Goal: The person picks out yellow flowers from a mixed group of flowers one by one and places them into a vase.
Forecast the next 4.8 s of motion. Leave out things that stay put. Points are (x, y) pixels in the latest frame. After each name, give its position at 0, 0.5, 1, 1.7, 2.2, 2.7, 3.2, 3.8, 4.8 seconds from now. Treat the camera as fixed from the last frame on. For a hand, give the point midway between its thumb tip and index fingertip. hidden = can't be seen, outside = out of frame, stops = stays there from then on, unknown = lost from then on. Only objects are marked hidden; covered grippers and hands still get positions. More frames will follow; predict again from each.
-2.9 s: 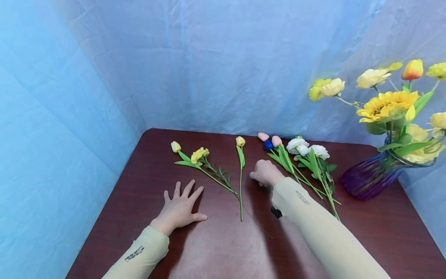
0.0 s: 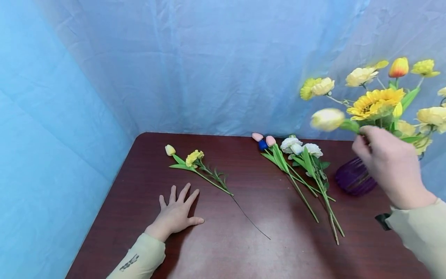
yellow tulip: (359, 129) (423, 108) (434, 122) (414, 138) stops
yellow carnation: (213, 177) (213, 177) (213, 177) (213, 177) (213, 177) (213, 177) (215, 176) (229, 165) (295, 148)
right hand: (363, 135) (418, 113) (431, 124) (398, 150) (311, 168) (244, 184) (232, 190) (254, 173) (325, 147)

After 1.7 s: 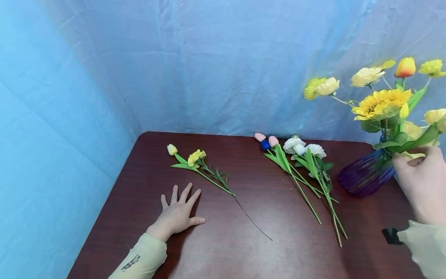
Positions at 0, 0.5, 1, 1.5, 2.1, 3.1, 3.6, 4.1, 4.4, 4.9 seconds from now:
yellow carnation: (216, 176) (216, 176) (216, 176) (217, 176) (232, 166) (299, 149) (319, 135) (389, 117) (440, 105) (416, 118)
right hand: (404, 152) (314, 169) (247, 185) (234, 190) (256, 174) (329, 148) (338, 139) unknown

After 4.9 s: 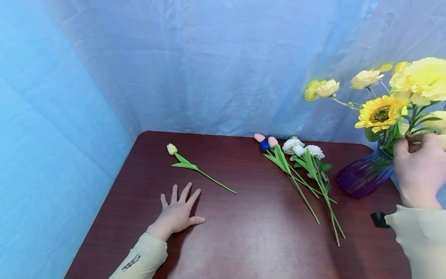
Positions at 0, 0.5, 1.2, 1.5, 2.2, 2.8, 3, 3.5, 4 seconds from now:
yellow carnation: (414, 120) (395, 128) (390, 127) stops
yellow tulip: (198, 170) (198, 170) (198, 170) (199, 170) (214, 182) (226, 190) stops
right hand: (408, 140) (405, 154) (300, 174) (292, 183) (289, 189) (266, 193) (257, 194) (237, 192) (234, 189)

